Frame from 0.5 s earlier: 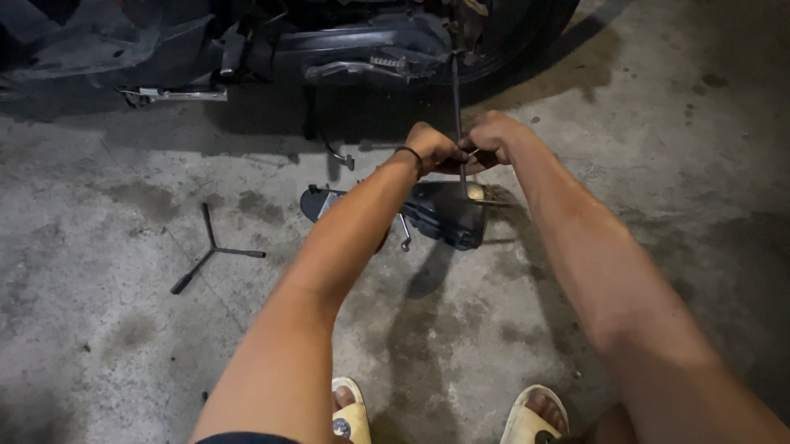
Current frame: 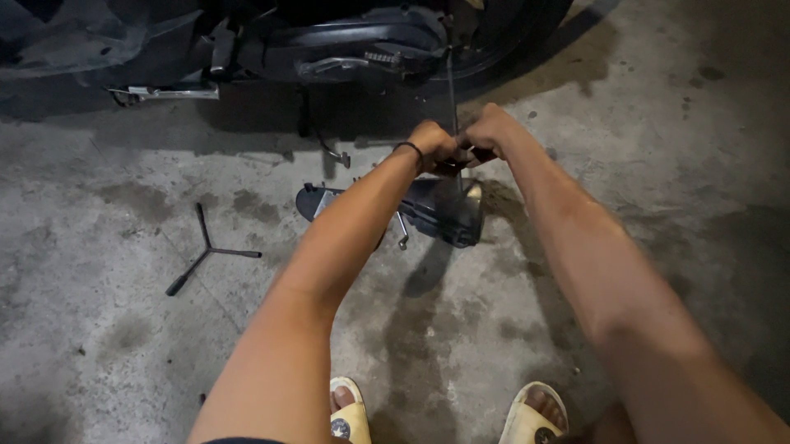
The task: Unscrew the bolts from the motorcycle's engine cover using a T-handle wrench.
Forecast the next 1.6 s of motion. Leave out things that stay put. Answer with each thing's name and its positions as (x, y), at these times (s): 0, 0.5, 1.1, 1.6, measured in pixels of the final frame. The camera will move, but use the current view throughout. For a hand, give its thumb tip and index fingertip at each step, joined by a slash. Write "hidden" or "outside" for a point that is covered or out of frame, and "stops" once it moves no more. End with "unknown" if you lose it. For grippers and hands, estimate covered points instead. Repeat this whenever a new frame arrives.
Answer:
left hand: (475, 155)/(455, 157) (467, 161)/(453, 152) (465, 139)/(451, 146) (478, 145)/(456, 146)
right hand: (460, 147)/(463, 143) (454, 144)/(462, 148) (445, 139)/(460, 131) (459, 144)/(458, 142)

